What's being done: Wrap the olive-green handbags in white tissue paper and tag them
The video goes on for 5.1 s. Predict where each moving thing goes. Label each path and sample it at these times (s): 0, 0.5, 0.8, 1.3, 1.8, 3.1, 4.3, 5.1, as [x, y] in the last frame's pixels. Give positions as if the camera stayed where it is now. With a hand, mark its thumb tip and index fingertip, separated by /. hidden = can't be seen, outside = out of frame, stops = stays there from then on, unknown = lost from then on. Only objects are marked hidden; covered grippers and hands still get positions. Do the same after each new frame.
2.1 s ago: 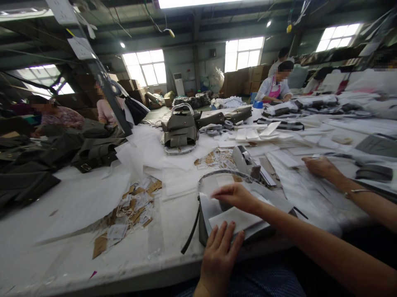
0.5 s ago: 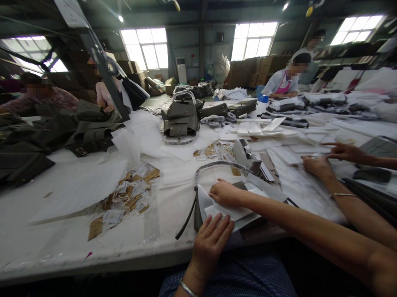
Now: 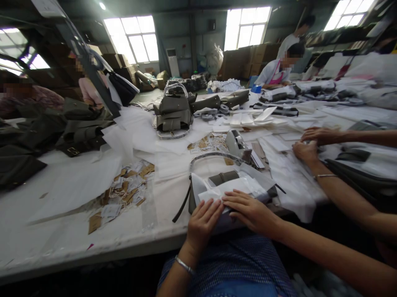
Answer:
right hand: [234, 214]/[222, 205] [232, 228]/[221, 226] [231, 237]/[222, 238] [235, 227]/[223, 224] [244, 230]/[229, 227] [224, 230]/[219, 231] [236, 238]/[225, 241] [250, 235]/[239, 238]

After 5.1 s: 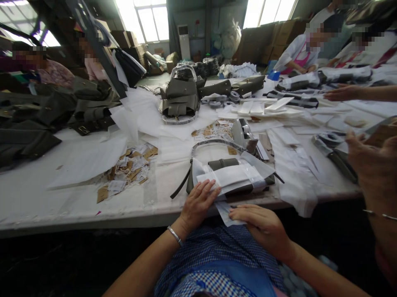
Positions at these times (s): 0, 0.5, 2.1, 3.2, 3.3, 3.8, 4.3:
left hand: [210, 198]/[220, 189] [210, 199]/[216, 196] [206, 195]/[215, 184] [205, 196]/[215, 184] [206, 195]/[214, 184] [209, 196]/[214, 185] [211, 196]/[216, 191]
right hand: [243, 218]/[231, 219] [215, 174]/[213, 177] [252, 122]/[252, 128] unknown

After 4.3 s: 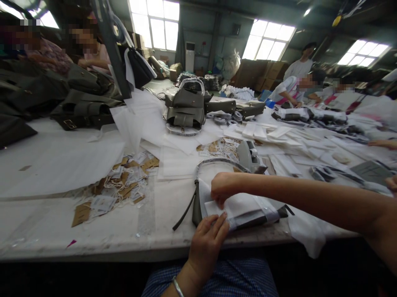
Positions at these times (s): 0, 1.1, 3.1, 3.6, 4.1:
olive-green handbag: [236, 206] [233, 206] hidden hidden [248, 174]
folded white tissue paper: [234, 206] [231, 207] hidden hidden [257, 181]
coiled wrapped shoulder strap: hidden hidden [224, 114] [221, 117] [298, 148]
right hand: [222, 208]/[220, 203] [214, 204]/[210, 191] [222, 126]/[222, 119] [221, 122]/[220, 120] [292, 164]/[292, 155]

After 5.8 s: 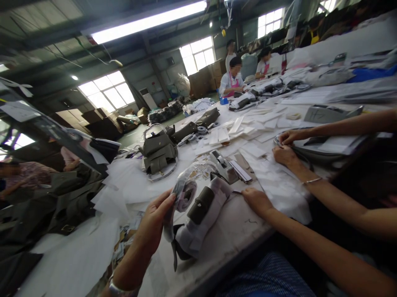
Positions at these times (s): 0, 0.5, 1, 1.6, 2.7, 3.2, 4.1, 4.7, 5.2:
olive-green handbag: [200, 216] [196, 220] [199, 223] [198, 222] [206, 200] [209, 196] [194, 211] [193, 209] [198, 204]
folded white tissue paper: [206, 221] [201, 228] [197, 237] [194, 237] [200, 230] [206, 223] [200, 219] [199, 217] [197, 228]
coiled wrapped shoulder strap: [184, 191] [189, 190] [199, 186] [199, 187] [202, 186] [199, 186] [176, 191] [174, 191] [179, 195]
white paper band: [238, 192] [219, 198] [200, 196] [184, 193] [191, 202] [189, 200] [176, 200] [175, 200] [182, 200]
left hand: [176, 194]/[179, 186] [181, 195]/[185, 186] [193, 201]/[195, 189] [192, 199]/[173, 180] [190, 205]/[193, 195] [192, 215]/[187, 194] [180, 202]/[173, 193] [178, 203]/[172, 194] [186, 205]/[179, 194]
right hand: [247, 195]/[244, 198] [234, 204]/[232, 203] [202, 201]/[194, 199] [197, 199]/[191, 197] [194, 204]/[194, 205] [193, 206]/[193, 202] [224, 156]/[226, 166] [232, 175]/[235, 179] [196, 204]/[197, 208]

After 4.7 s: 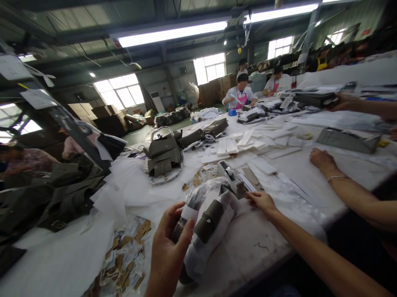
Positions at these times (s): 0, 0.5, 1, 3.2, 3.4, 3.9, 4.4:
olive-green handbag: [208, 227] [215, 216] [218, 213] [209, 238] stops
folded white tissue paper: [212, 237] [211, 245] [212, 245] [209, 258] stops
coiled wrapped shoulder strap: [194, 205] [202, 205] [208, 209] [214, 198] stops
white paper band: [189, 214] [196, 215] [201, 223] [203, 216] stops
hang tags on a string: hidden hidden hidden [134, 228] [124, 218] [169, 213] [204, 191]
left hand: [192, 218]/[182, 204] [199, 220]/[191, 206] [202, 229]/[196, 214] [119, 205]/[117, 208] [116, 193]/[116, 196] [152, 184]/[153, 184] [173, 183]/[185, 182]
right hand: [242, 190]/[244, 195] [213, 222]/[211, 226] [210, 224]/[203, 225] [212, 279]/[205, 274] [184, 252]/[178, 246] [166, 209]/[163, 203] [207, 182]/[199, 169]

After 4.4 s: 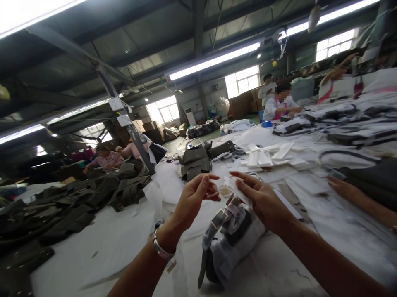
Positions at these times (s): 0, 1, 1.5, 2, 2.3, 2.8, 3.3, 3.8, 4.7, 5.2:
hang tags on a string: [233, 188] [263, 244] [270, 256] [261, 243] [265, 246] [268, 252] [276, 254] [264, 253] [220, 237] [227, 246]
left hand: [210, 177]/[218, 179] [265, 248]/[252, 234] [256, 251]/[252, 248] [248, 246]/[248, 250] [245, 238]/[243, 241] [255, 236]/[253, 240] [257, 234]/[255, 237] [264, 231]/[263, 234] [221, 245]/[220, 236] [199, 224]/[200, 226]
right hand: [236, 181]/[229, 172] [265, 229]/[253, 211] [276, 248]/[264, 227] [273, 242]/[269, 241] [276, 238]/[275, 244] [271, 251]/[257, 228] [283, 246]/[271, 245] [265, 266]/[260, 229] [220, 230]/[217, 238] [231, 253]/[221, 232]

